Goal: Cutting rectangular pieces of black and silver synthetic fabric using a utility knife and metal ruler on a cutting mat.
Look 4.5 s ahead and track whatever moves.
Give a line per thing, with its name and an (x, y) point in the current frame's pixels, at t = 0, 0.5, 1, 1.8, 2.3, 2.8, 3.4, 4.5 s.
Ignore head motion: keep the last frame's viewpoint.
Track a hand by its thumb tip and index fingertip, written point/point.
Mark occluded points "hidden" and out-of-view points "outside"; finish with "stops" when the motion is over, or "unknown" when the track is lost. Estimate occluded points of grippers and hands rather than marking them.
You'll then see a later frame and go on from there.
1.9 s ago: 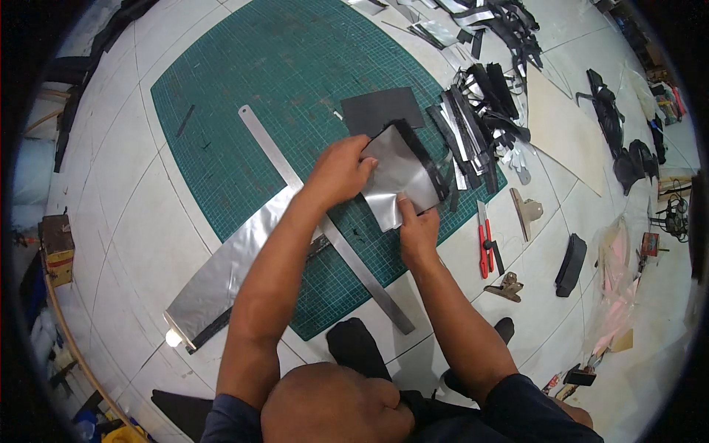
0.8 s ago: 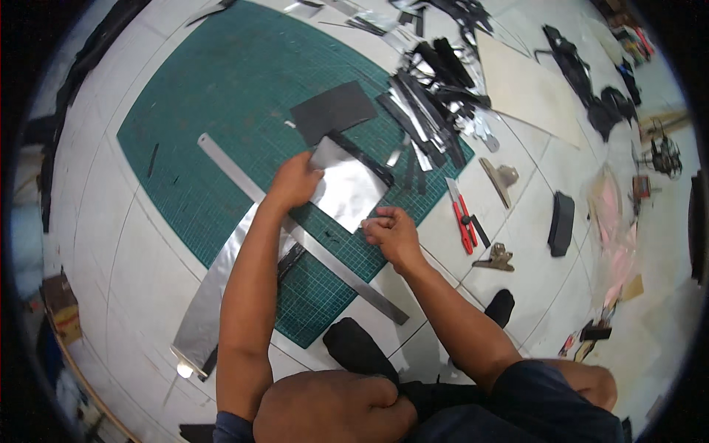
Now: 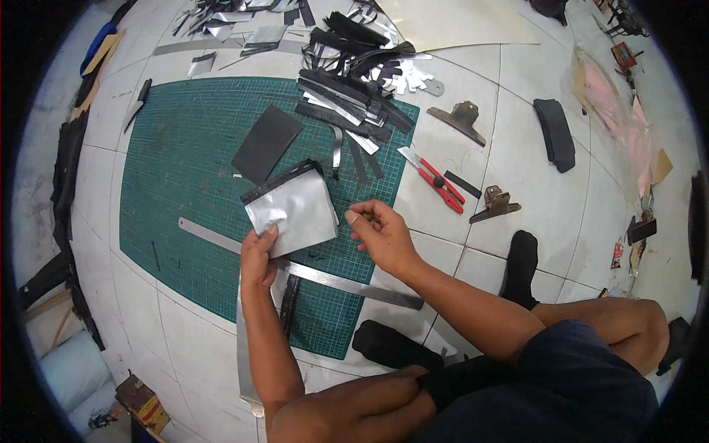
stack of silver and black fabric pieces: (292, 209) (289, 216) (284, 220) (287, 229) (286, 222) (311, 216) stops
left hand: (274, 223)/(277, 212) (277, 231)/(280, 214) (278, 233)/(281, 213) (284, 240)/(286, 216) (283, 239)/(283, 218) (295, 234)/(299, 221) (293, 230)/(292, 222) (295, 227)/(292, 216)
right hand: (345, 215)/(349, 210) (331, 226)/(330, 229) (326, 235)/(326, 238) (330, 240)/(334, 233) (333, 233)/(338, 226) (339, 217)/(347, 204) (342, 218)/(350, 200) (332, 196)/(348, 179)

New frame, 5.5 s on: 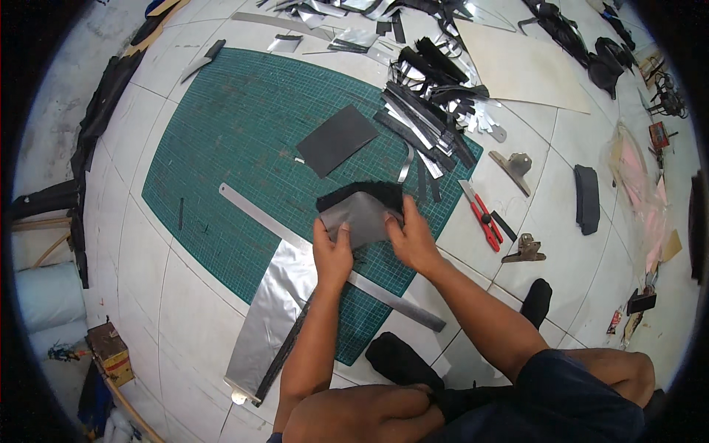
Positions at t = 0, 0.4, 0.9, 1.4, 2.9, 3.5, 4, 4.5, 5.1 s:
dark rectangular template: (337, 141) (337, 141) (337, 141) (337, 141) (337, 141) (337, 141) (337, 141) (337, 141) (355, 136)
left hand: (346, 222)/(337, 213) (349, 218)/(336, 202) (348, 211)/(337, 197) (348, 207)/(339, 195) (345, 189)/(341, 179) (320, 200)/(304, 183) (363, 239)/(341, 214) stops
right hand: (383, 218)/(393, 201) (380, 217)/(392, 193) (385, 208)/(401, 187) (380, 210)/(391, 187) (400, 237)/(409, 227) (375, 222)/(364, 206) (376, 224)/(365, 207) (369, 183)/(359, 165) (364, 133)/(359, 103)

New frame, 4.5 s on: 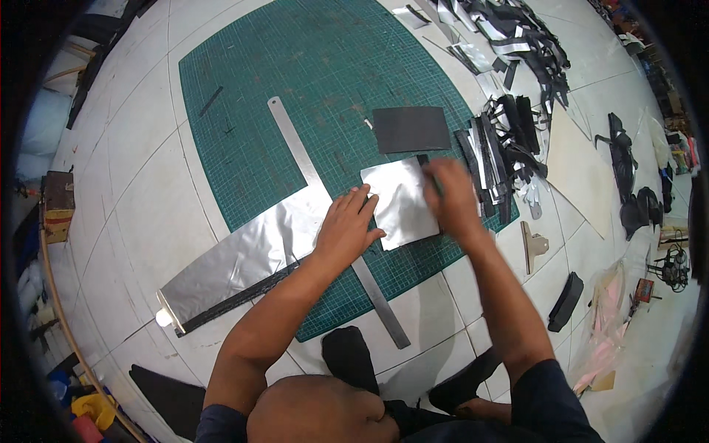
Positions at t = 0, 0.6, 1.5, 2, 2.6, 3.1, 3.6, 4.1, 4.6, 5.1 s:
dark rectangular template: (411, 128) (423, 136) (394, 203) (394, 202) (393, 205) (396, 203) (396, 202) (403, 209) stops
long metal ruler: (339, 228) (339, 228) (339, 228) (339, 228) (339, 228) (339, 228) (339, 228) (339, 228) (327, 222) (410, 280)
left hand: (381, 231)/(375, 194) (381, 233)/(374, 196) (375, 230)/(366, 195) (378, 230)/(364, 203) (378, 222)/(366, 189) (391, 226)/(387, 186) (388, 224)/(388, 185) (387, 223)/(391, 183) (389, 222)/(403, 179) (405, 219)/(402, 175)
right hand: (420, 185)/(421, 164) (434, 139)/(443, 111) (411, 206)/(420, 183) (412, 206)/(419, 183) (411, 207)/(420, 185) (411, 206)/(419, 185) (409, 208)/(419, 185) (396, 266)/(410, 257) (381, 312)/(392, 294) (488, 350)/(506, 342)

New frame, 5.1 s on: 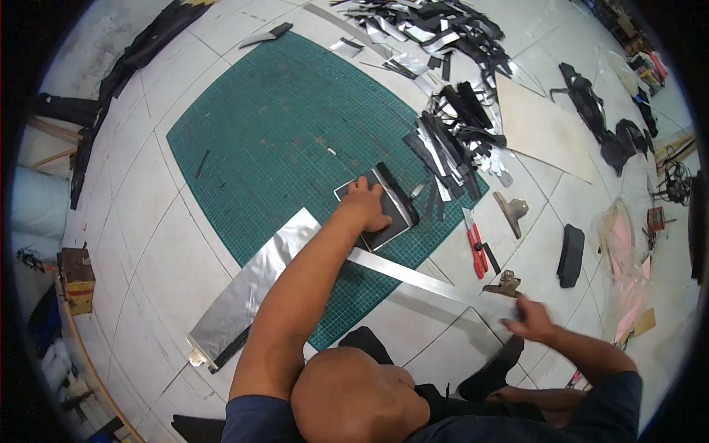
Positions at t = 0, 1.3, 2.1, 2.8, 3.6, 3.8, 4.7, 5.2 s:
long metal ruler: (405, 275) (374, 204) (376, 203) (375, 207) (373, 207) (375, 208) (378, 215) (380, 210)
red utility knife: (475, 244) (475, 244) (475, 244) (475, 244) (475, 244) (475, 244) (448, 221) (385, 190)
left hand: (385, 222)/(373, 186) (375, 229)/(361, 183) (372, 231)/(360, 179) (388, 233)/(359, 180) (388, 231)/(358, 180) (387, 231)/(358, 180) (389, 231)/(359, 177) (379, 220)/(361, 177)
right hand: (503, 322)/(519, 309) (417, 283)/(425, 263) (415, 282)/(425, 261) (417, 280)/(426, 263) (416, 281)/(425, 264) (417, 280)/(426, 264) (440, 234)/(451, 222) (385, 212)/(393, 202)

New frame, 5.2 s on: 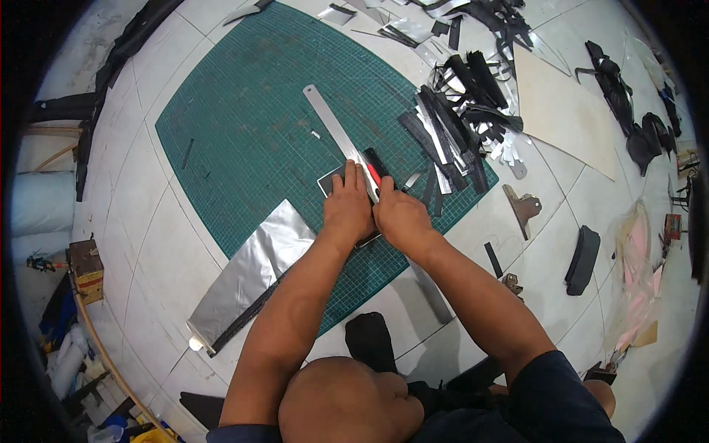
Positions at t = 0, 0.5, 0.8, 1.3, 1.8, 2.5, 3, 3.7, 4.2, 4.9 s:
red utility knife: (376, 181) (374, 176) (407, 231) (408, 215) (420, 155) (374, 174) (427, 254) (468, 124) (375, 178) (373, 178)
pile of black and silver fabric strips: (449, 133) (449, 133) (449, 133) (449, 133) (449, 131) (450, 140) (450, 140) (450, 126) (460, 146) (460, 146)
left hand: (372, 210)/(353, 162) (372, 213)/(354, 162) (384, 222)/(353, 160) (382, 222)/(350, 163) (382, 222)/(351, 164) (378, 214)/(355, 163) (388, 221)/(355, 161) (391, 222)/(359, 160) (376, 217)/(353, 161) unknown
right hand: (378, 203)/(387, 192) (379, 196)/(388, 186) (420, 252)/(421, 244) (410, 239)/(414, 223) (417, 176)/(425, 163) (381, 194)/(387, 187) (439, 271)/(442, 262) (450, 139)/(462, 131) (382, 198)/(388, 188) (382, 200)/(387, 188)

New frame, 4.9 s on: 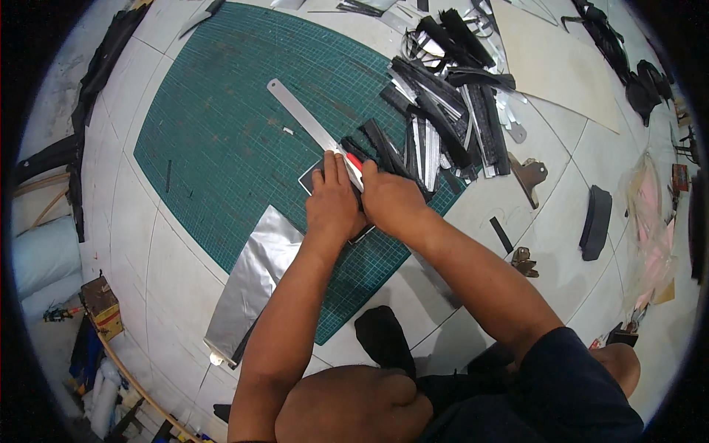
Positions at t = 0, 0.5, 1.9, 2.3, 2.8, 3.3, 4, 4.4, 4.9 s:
long metal ruler: (367, 188) (370, 190) (360, 187) (361, 191) (367, 191) (363, 194) (366, 195) (398, 159) (394, 152)
red utility knife: (357, 165) (428, 243) (359, 169) (364, 174) (386, 154) (429, 98) (407, 249) (447, 195) (480, 204)
pile of black and silver fabric strips: (445, 113) (445, 113) (445, 113) (445, 113) (445, 113) (457, 108) (464, 111) stops
right hand: (371, 187)/(374, 173) (442, 261)/(445, 250) (370, 190)/(377, 179) (382, 197)/(384, 185) (390, 178)/(404, 164) (410, 127)/(429, 119) (406, 269)/(425, 250) (442, 215)/(458, 209) (470, 214)/(490, 199)

